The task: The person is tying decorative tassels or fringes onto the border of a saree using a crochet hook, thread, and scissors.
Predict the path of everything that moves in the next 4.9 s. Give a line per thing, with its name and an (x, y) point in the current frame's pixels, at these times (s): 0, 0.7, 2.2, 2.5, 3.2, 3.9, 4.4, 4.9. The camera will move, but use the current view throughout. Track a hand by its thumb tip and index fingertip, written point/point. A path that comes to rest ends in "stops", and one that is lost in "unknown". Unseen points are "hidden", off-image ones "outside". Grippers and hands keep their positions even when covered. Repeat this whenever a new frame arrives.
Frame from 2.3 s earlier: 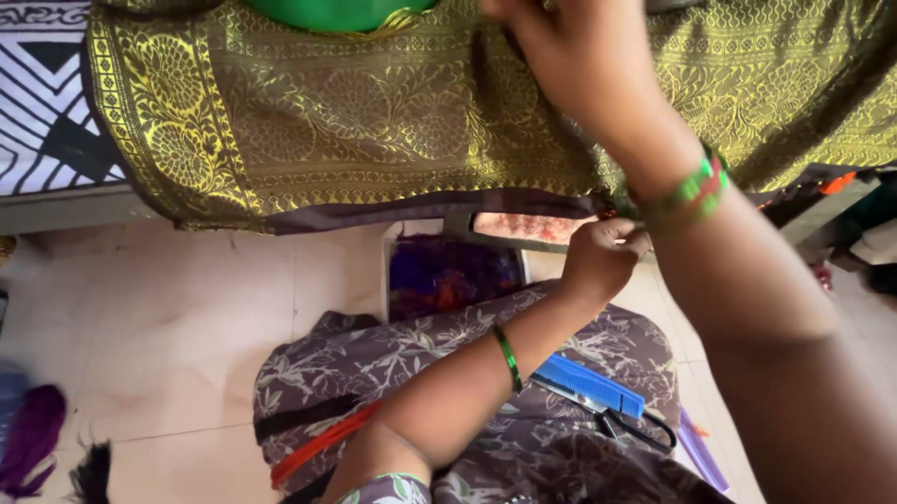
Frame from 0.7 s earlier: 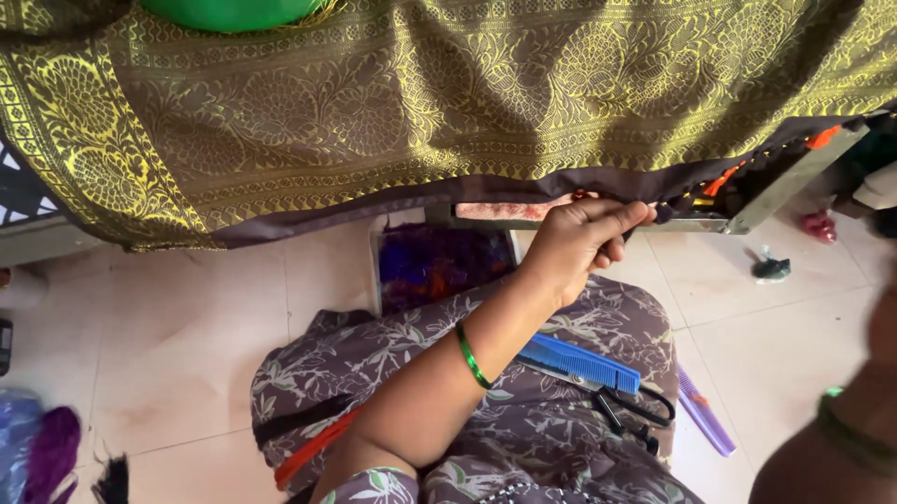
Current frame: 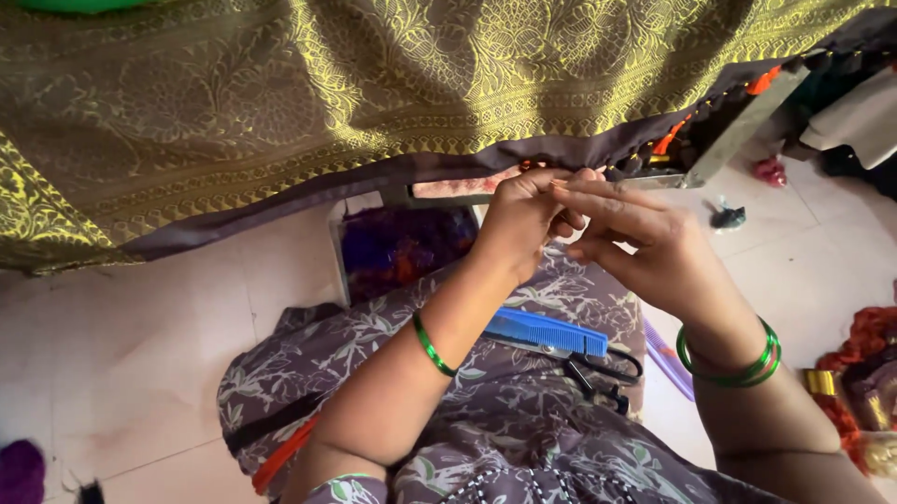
brown and gold saree: (406, 91) (413, 90) (366, 92) (366, 103) (397, 84) (385, 77) (377, 80) (371, 81)
dark thread tassel: (585, 198) (566, 215) hidden (516, 195) (538, 206) (535, 211) (533, 215) (532, 190)
left hand: (574, 186)/(591, 183) (575, 173)/(588, 179) (548, 188)/(560, 189) (535, 181)/(531, 169) (543, 184)/(548, 178) (538, 179)/(530, 171) (545, 182)/(550, 179) (542, 185)/(540, 181)
right hand: (571, 250)/(565, 194) (611, 268)/(626, 205) (541, 181)/(509, 164) (526, 150)/(536, 144) (585, 180)/(584, 165) (531, 139)/(521, 137) (560, 187)/(545, 152) (590, 200)/(574, 197)

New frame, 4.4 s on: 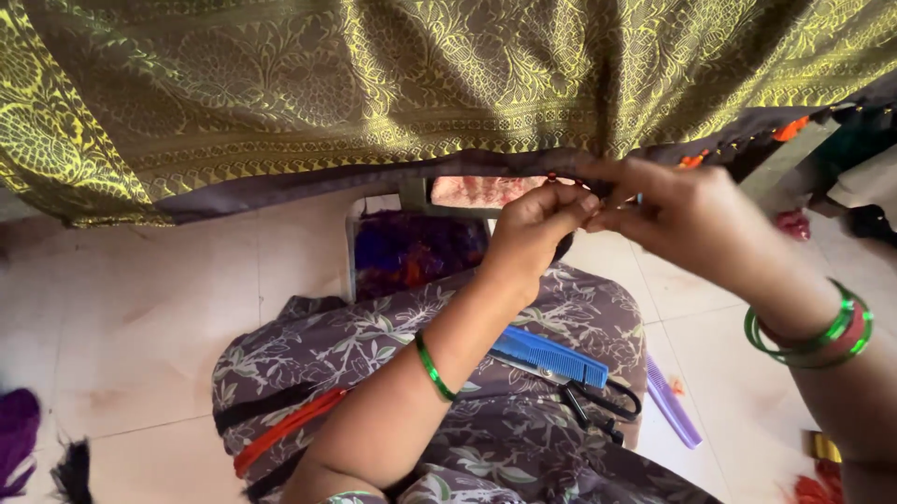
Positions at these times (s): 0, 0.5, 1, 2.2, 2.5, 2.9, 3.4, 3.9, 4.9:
brown and gold saree: (435, 87) (430, 87) (434, 87) (481, 89) (480, 88) (473, 84) (463, 86) (468, 84) (443, 85)
dark thread tassel: (569, 235) (572, 210) hidden (595, 230) (598, 235) (602, 216) (615, 206) (622, 205) (615, 203)
left hand: (586, 204)/(591, 202) (584, 207)/(581, 202) (588, 209)/(592, 195) (595, 187)/(589, 195) (609, 215)/(598, 209) (598, 202)/(587, 200) (629, 220)/(620, 218) (634, 222)/(625, 217) (613, 221)/(610, 219)
right hand: (605, 210)/(594, 173) (634, 226)/(619, 221) (589, 170)/(589, 161) (634, 200)/(629, 201) (627, 199)/(627, 204) (619, 203)/(620, 205) (628, 203)/(631, 208) (653, 202)/(651, 195) (650, 197)/(650, 193)

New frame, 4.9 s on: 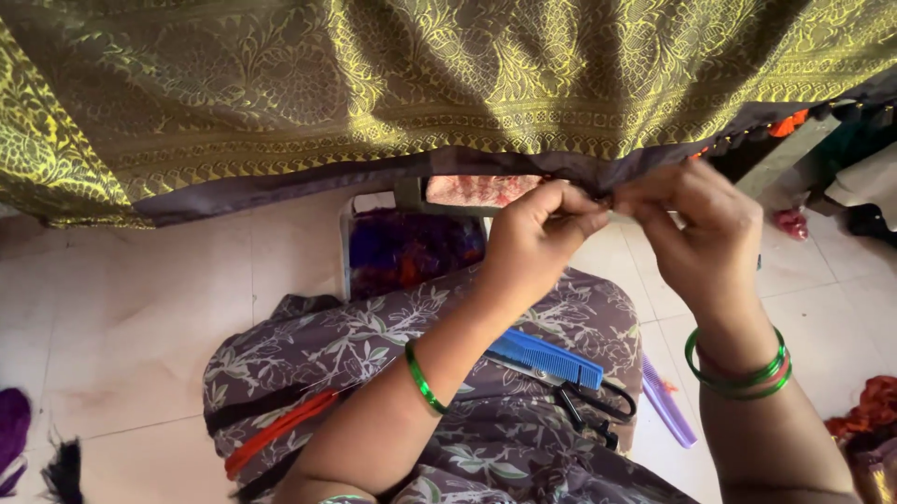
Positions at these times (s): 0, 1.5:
dark thread tassel: (600, 204) (594, 224)
left hand: (598, 223)/(595, 220) (578, 192)/(577, 185)

